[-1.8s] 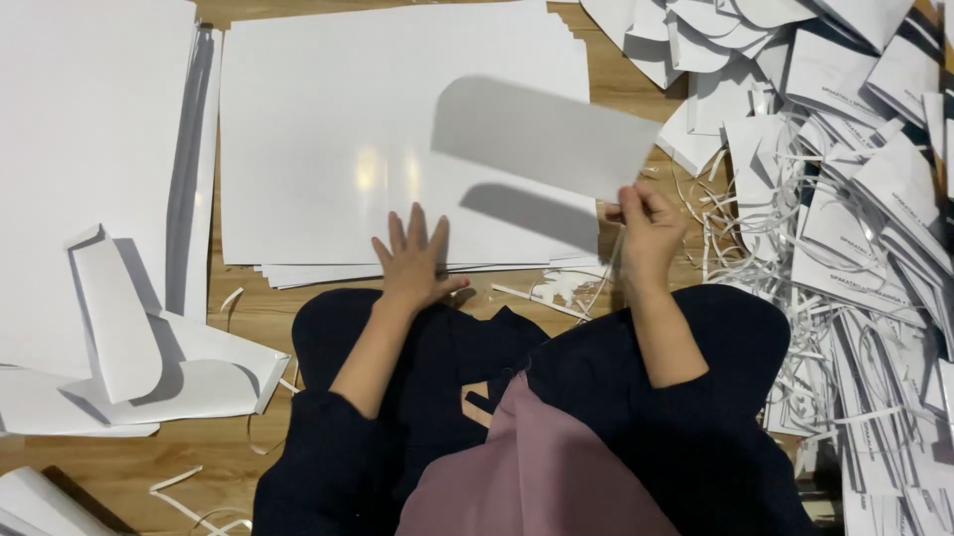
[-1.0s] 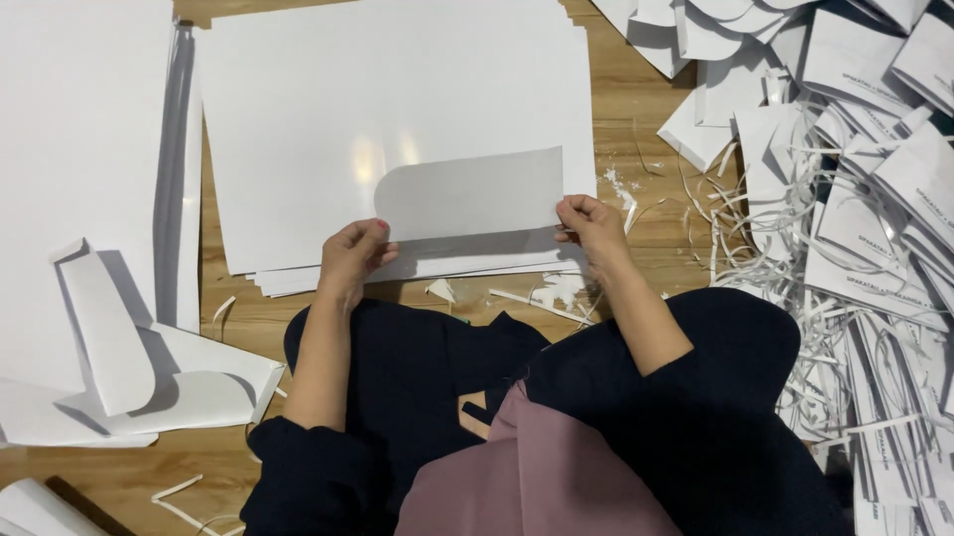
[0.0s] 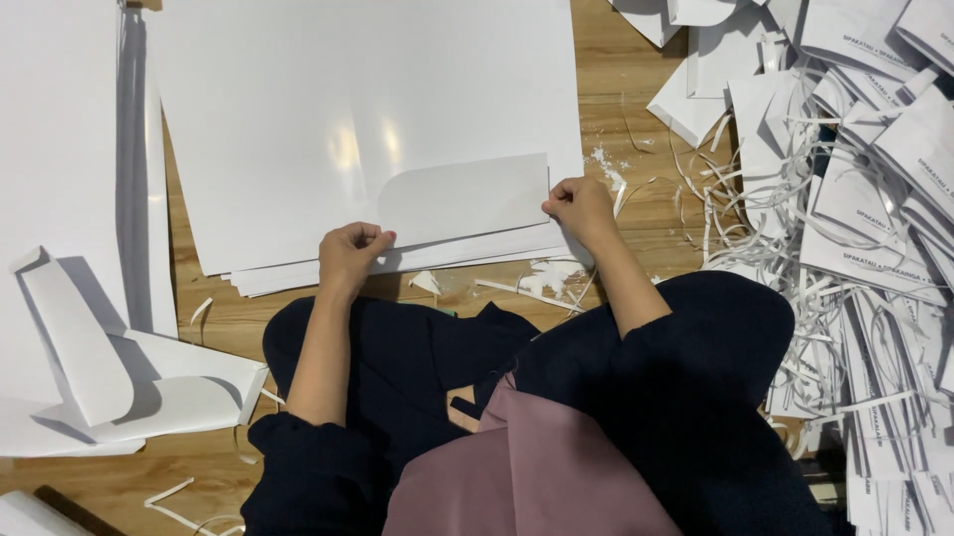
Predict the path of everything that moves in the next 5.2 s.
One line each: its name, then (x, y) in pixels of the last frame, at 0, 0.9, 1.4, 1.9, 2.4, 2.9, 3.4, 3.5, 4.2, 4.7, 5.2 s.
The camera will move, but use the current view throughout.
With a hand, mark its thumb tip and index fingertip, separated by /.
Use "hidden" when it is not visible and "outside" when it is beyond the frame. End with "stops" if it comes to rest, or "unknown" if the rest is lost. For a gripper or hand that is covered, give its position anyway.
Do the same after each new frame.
white paper pocket with rounded corner: (465, 199) (467, 203) (467, 201) (468, 202) (465, 205) (482, 223) (472, 216) (502, 205) hidden hidden hidden
glossy folder sheet with printed cover: (368, 112) (368, 112) (368, 112) (368, 112) (368, 112) (368, 112) (333, 154) (316, 165) (445, 103) (443, 82) (456, 143)
left hand: (391, 238)/(384, 242) (395, 241)/(389, 246) (391, 237)/(386, 240) (391, 240)/(388, 241) (381, 223)/(364, 185) (468, 242)/(445, 199) (460, 230)/(422, 210) (481, 226)/(467, 204) (362, 216)/(346, 212) (482, 228)/(462, 172) (466, 224)/(460, 191)
right hand: (546, 210)/(551, 206) (549, 212)/(554, 211) (549, 215)/(554, 212) (549, 216)/(553, 213) (543, 217)/(556, 214) (496, 229)/(522, 183) (537, 223)/(547, 207) (532, 217)/(563, 187) (485, 117)/(527, 69) (494, 94)/(526, 40) (475, 252)/(531, 227)

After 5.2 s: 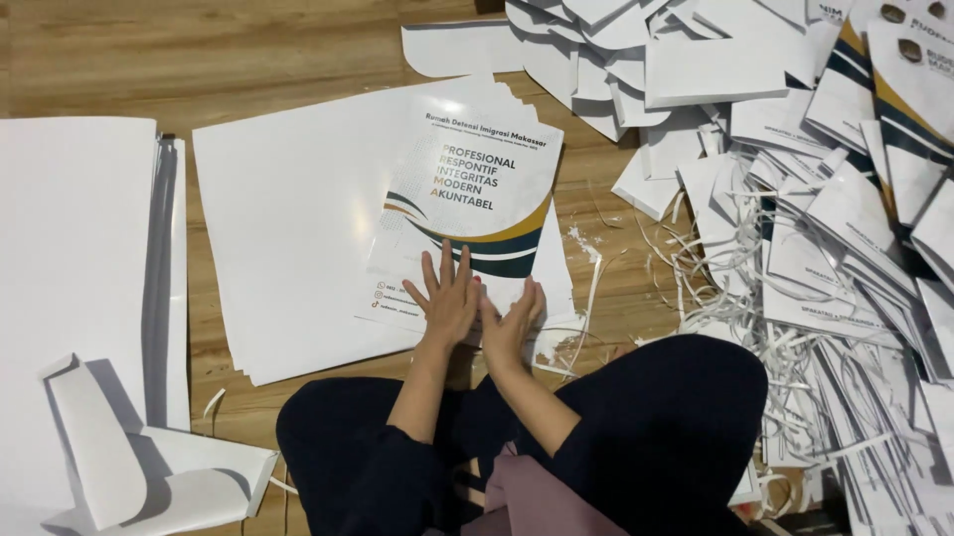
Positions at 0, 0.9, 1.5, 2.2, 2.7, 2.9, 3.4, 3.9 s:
white paper pocket with rounded corner: (715, 71) (715, 71) (530, 123) (424, 236) (425, 236) (422, 233) (417, 233) (452, 228)
thin white tape backing strip: hidden hidden hidden (451, 223) (451, 227) (449, 225) (444, 223) (598, 184)
left hand: (473, 278)/(466, 250) (437, 290)/(389, 256) (414, 264)/(406, 248) (434, 302)/(437, 305) (436, 305)/(436, 308) (434, 303)/(435, 306) (434, 303)/(435, 305) (427, 309)/(428, 308)
right hand: (481, 302)/(529, 277) (888, 121)/(908, 95) (518, 221)/(513, 218) (447, 313)/(448, 311) (448, 316)/(447, 310) (444, 311)/(444, 304) (443, 312)/(445, 308) (716, 185)/(710, 189)

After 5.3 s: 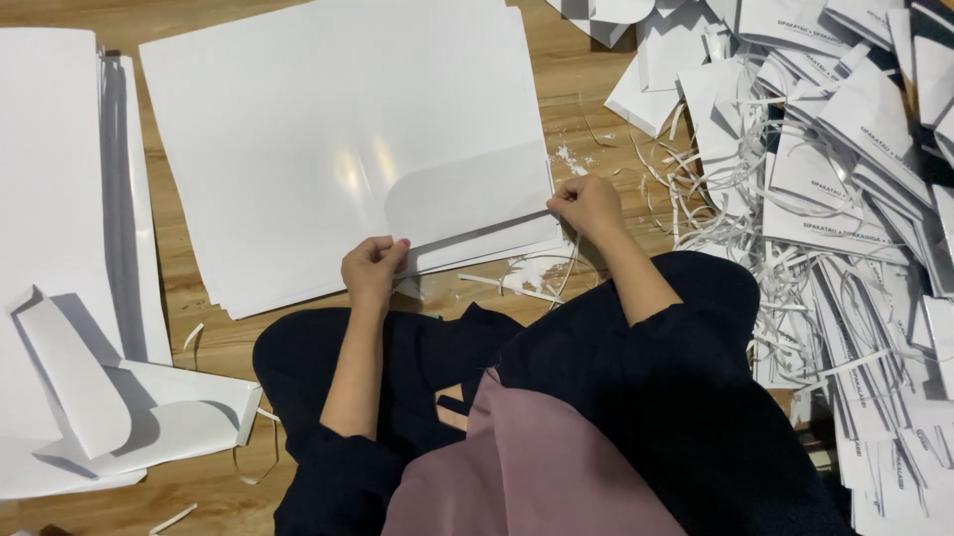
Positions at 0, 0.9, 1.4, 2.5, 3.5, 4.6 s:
glossy folder sheet with printed cover: (346, 146) (346, 146) (346, 146) (346, 146) (328, 140) (271, 175)
left hand: (403, 243)/(395, 243) (410, 252)/(403, 258) (413, 255)/(406, 261) (404, 241)/(391, 205) (467, 233)/(430, 203) (308, 258)/(253, 193)
right hand: (551, 206)/(557, 205) (555, 213)/(559, 213) (559, 213)/(560, 216) (553, 216)/(551, 199) (512, 223)/(528, 207) (310, 241)/(317, 184)

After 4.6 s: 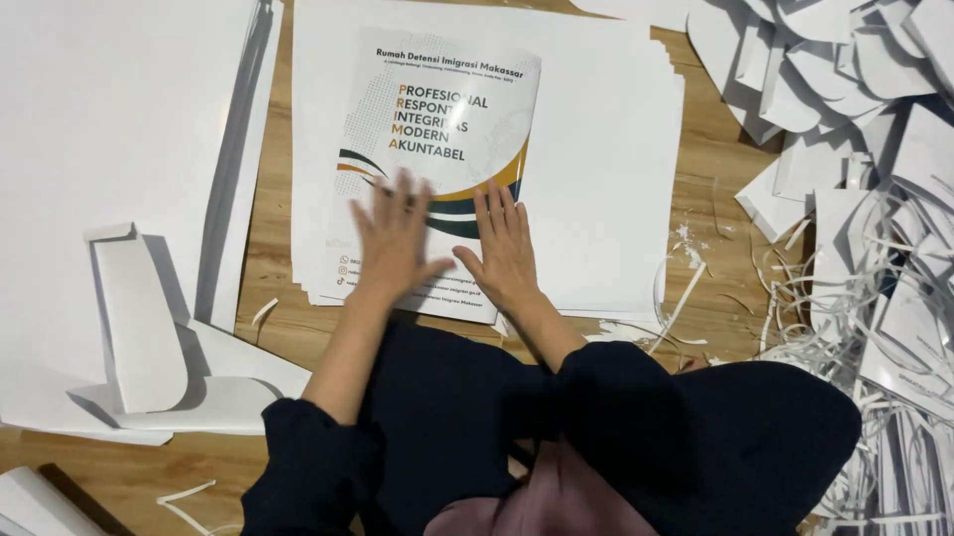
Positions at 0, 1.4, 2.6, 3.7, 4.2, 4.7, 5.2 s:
white paper pocket with rounded corner: hidden hidden (780, 77) (534, 185) (537, 199) (530, 195) (503, 204)
left hand: (440, 257)/(410, 183) (543, 260)/(523, 200) (546, 256)/(520, 208) (515, 263)/(508, 257) (523, 262)/(515, 255) (522, 260)/(518, 253) (523, 265)/(528, 265)
right hand: (455, 244)/(476, 190) outside (697, 132)/(695, 136) (565, 268)/(604, 239) (536, 290)/(539, 291) (540, 291)/(544, 290) (574, 267)/(577, 267)

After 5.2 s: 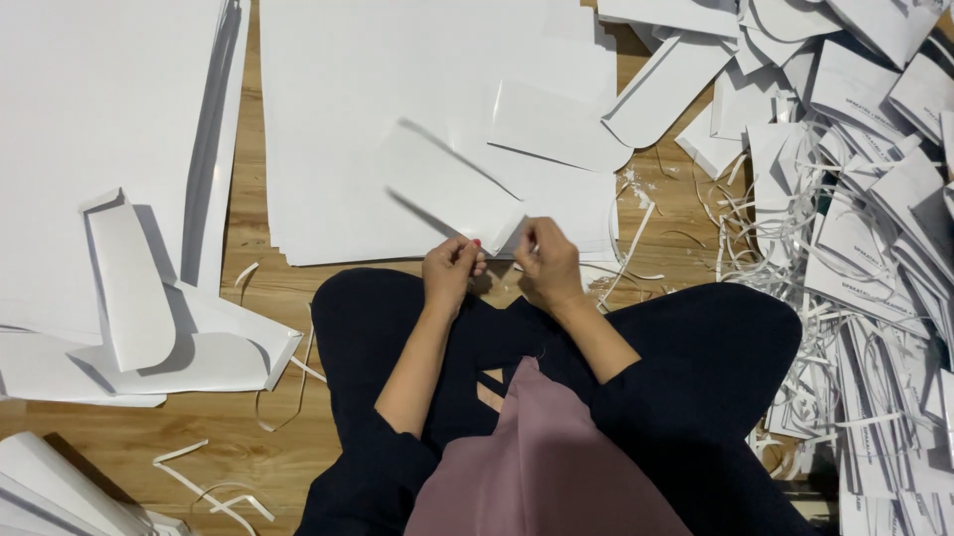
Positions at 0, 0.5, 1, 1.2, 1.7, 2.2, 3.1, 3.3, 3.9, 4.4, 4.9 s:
white paper pocket with rounded corner: (452, 186) (483, 192) (486, 189) (478, 191) (479, 191) (479, 192) (521, 196) (425, 184) (389, 163) (385, 169) (488, 189)
white paper pocket with rounded corner: (559, 127) (559, 127) (559, 127) (559, 127) (559, 127) (559, 127) (559, 127) (559, 127) (548, 109) outside hidden
left hand: (476, 246)/(480, 247) (478, 257)/(479, 263) (480, 261)/(481, 267) (480, 260)/(482, 265) (482, 262)/(483, 268) (485, 263)/(485, 268) (464, 266)/(462, 269) (412, 239)/(407, 238) (397, 225)/(395, 232) (402, 232)/(401, 235) (504, 232)/(500, 242)
right hand: (522, 237)/(524, 236) (499, 263)/(499, 259) (493, 266)/(498, 262) (500, 272)/(498, 268) (493, 270)/(495, 266) (494, 276)/(499, 268) outside outside (586, 158)/(580, 111) (857, 32)/outside (563, 203)/(562, 209)

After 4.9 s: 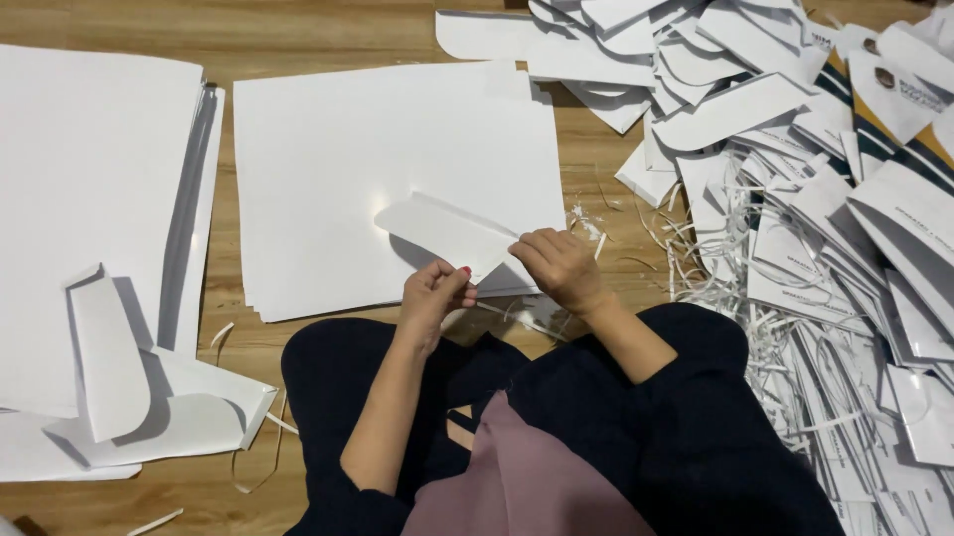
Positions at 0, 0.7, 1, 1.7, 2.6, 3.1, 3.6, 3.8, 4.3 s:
white paper pocket with rounded corner: (447, 235) (471, 230) (535, 228) (492, 237) (495, 239) (492, 245) (491, 241) (491, 241) (482, 244)
left hand: (467, 272)/(464, 281) (404, 257)/(399, 254) (473, 262)/(468, 260) (434, 268)/(426, 269) (439, 272)/(430, 274) (433, 275)/(427, 274) (432, 274)/(426, 272) (431, 274)/(424, 272) (483, 258)/(469, 213)
right hand: (516, 244)/(515, 249) (539, 243)/(546, 239) (596, 235)/(603, 234) (558, 249)/(562, 244) (560, 254)/(562, 247) (558, 256)/(562, 249) (559, 255)/(561, 248) (558, 256)/(560, 249) (536, 262)/(559, 256)

